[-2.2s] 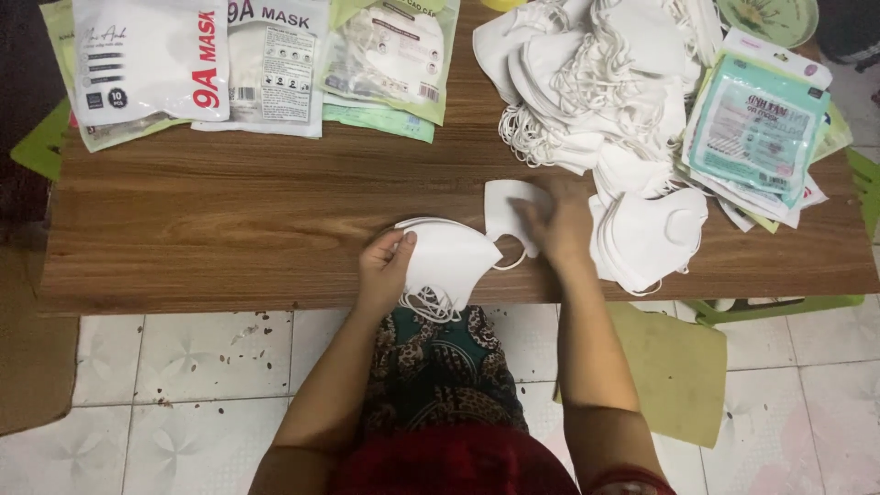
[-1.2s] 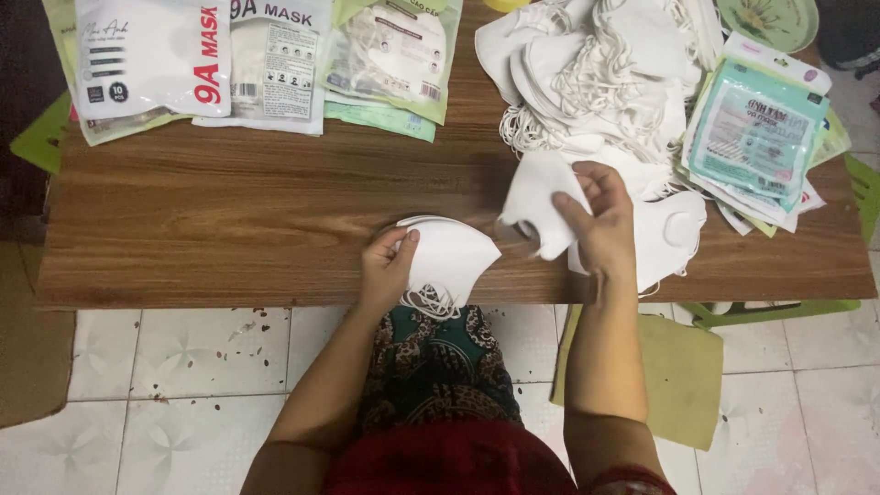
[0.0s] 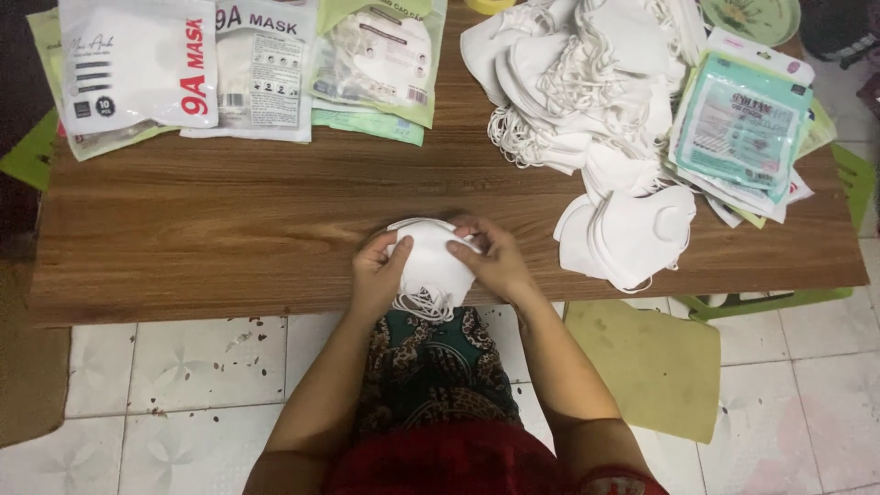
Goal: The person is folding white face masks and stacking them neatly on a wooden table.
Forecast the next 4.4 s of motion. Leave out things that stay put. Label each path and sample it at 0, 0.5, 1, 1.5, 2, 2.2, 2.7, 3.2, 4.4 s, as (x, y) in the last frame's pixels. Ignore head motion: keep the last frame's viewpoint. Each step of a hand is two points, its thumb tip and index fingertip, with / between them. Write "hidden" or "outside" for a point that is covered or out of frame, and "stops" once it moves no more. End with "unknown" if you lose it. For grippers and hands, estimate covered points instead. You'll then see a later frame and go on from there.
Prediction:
bunch of white masks: (633, 37) (633, 37) (633, 37) (652, 7) outside (666, 54) (546, 197) (527, 194) (527, 194)
white face mask: hidden hidden hidden hidden hidden hidden (528, 206) (529, 207) (446, 265)
right hand: (448, 247)/(457, 224) (450, 250)/(460, 223) (659, 94)/(673, 96) (634, 37)/(679, 49) (676, 23)/(697, 18) (685, 66)/(698, 59) (553, 210)/(584, 186) (548, 216)/(574, 191) (461, 309)/(450, 253)

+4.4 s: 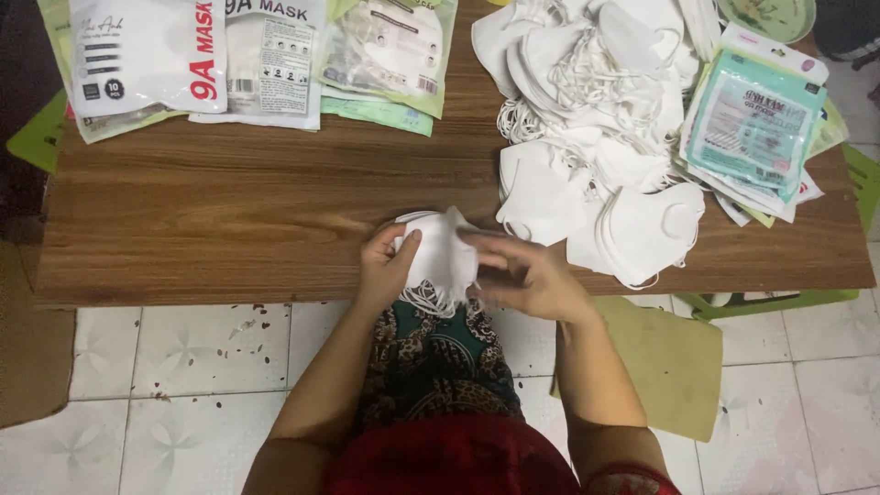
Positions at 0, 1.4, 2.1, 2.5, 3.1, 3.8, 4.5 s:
stack of folded white masks: (430, 257) (444, 260) (448, 255) (447, 257) (445, 255) (438, 258) (419, 245)
white face mask: hidden (544, 199) (530, 204) (553, 216) (506, 287) (441, 254) hidden
left hand: (411, 235)/(414, 234) (419, 235)/(423, 232) (416, 232)/(420, 228) (416, 233)/(419, 231) (411, 231)/(416, 229) (426, 237)/(424, 227) (399, 238)/(395, 214)
right hand: (469, 297)/(460, 241) (450, 227)/(457, 218) (539, 196)/(548, 175) (579, 186)/(575, 163) (530, 250)/(529, 245) (457, 236)/(458, 235) (520, 212)/(520, 163)

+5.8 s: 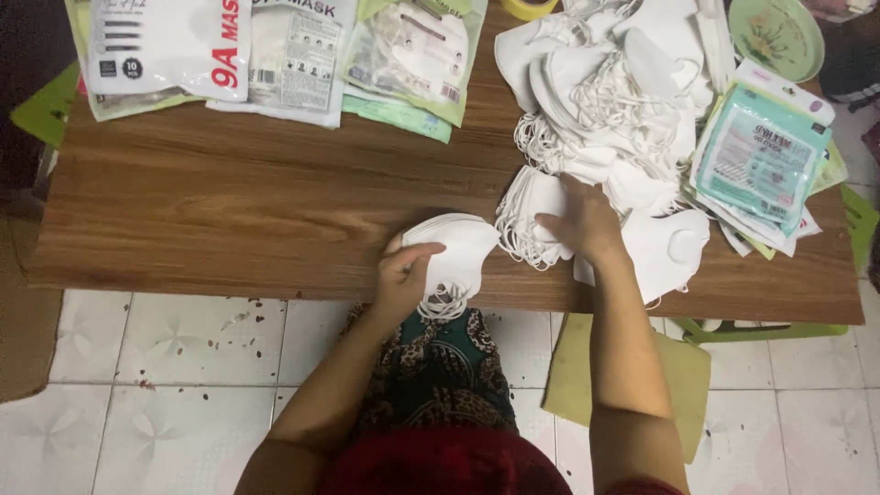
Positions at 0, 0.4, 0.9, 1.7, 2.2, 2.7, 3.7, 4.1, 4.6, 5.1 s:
stack of folded white masks: (450, 257) (450, 257) (442, 254) (454, 262) (454, 264) (433, 262) (421, 279) (425, 259) (424, 265) (436, 269)
white face mask: (547, 210) (549, 210) (506, 277) (459, 268) hidden hidden hidden hidden hidden hidden
white face mask: hidden hidden (553, 207) (553, 207) (550, 211) (482, 278) hidden hidden hidden hidden
left hand: (426, 252)/(441, 248) (423, 251)/(441, 247) (428, 247)/(434, 236) (422, 241)/(427, 249) (425, 242)/(429, 253) (419, 240)/(422, 251) (374, 243)/(406, 235) (380, 246)/(404, 234) (391, 265)/(401, 228) (426, 295)/(426, 230)
right hand: (539, 219)/(562, 178) (547, 217)/(569, 181) (513, 245)/(515, 233) (538, 223)/(566, 179) (558, 213)/(571, 188) (493, 248)/(502, 236) (451, 281)/(448, 264) (430, 268)/(439, 255) (436, 284)/(442, 268) (429, 295)/(434, 273)

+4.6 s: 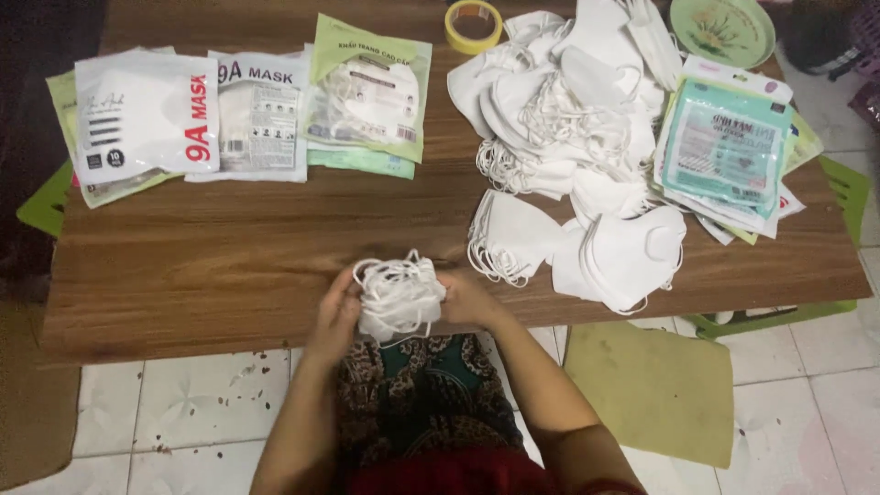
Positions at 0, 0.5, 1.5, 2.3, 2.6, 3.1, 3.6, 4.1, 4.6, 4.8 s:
stack of folded white masks: (399, 296) (412, 298) (404, 265) (407, 268) stops
left hand: (360, 300)/(371, 264) (404, 325)/(396, 262) (384, 254)/(392, 240) (384, 257)/(395, 244) (384, 258)/(395, 245) (387, 260)/(397, 245) stops
right hand: (416, 312)/(421, 295) (409, 324)/(414, 302) (449, 253)/(432, 239) (451, 253)/(443, 245) (449, 258)/(444, 243) (450, 253)/(448, 230) (458, 258)/(449, 246) (450, 258)/(444, 241) (455, 258)/(447, 241) (444, 260)/(449, 228)

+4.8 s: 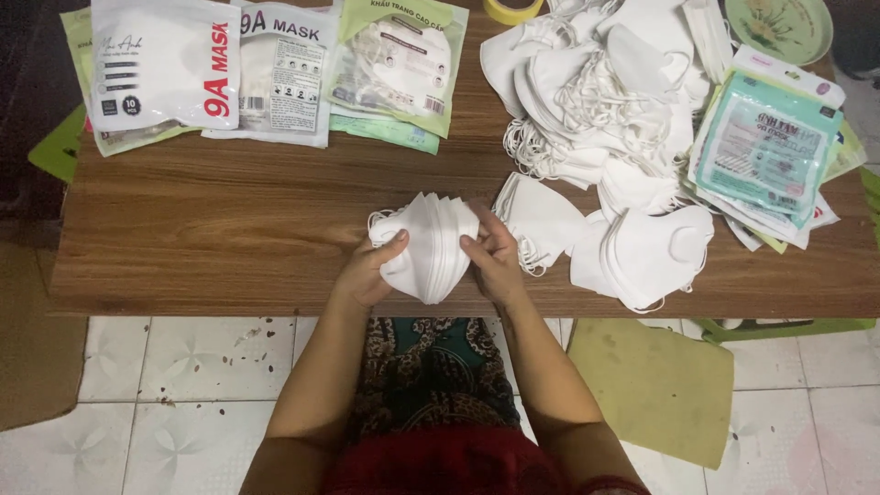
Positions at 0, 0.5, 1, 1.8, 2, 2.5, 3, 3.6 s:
left hand: (404, 237)/(412, 217) (405, 238)/(414, 220) (406, 238)/(415, 219) (405, 234)/(415, 217) (408, 234)/(416, 217) (407, 235)/(413, 217) (407, 234)/(415, 216) (437, 247)/(393, 206)
right hand: (463, 236)/(470, 204) (467, 242)/(465, 221) (463, 245)/(465, 218) (457, 247)/(465, 207) (452, 247)/(452, 220) (449, 250)/(458, 210) (449, 249)/(452, 221) (449, 238)/(493, 185)

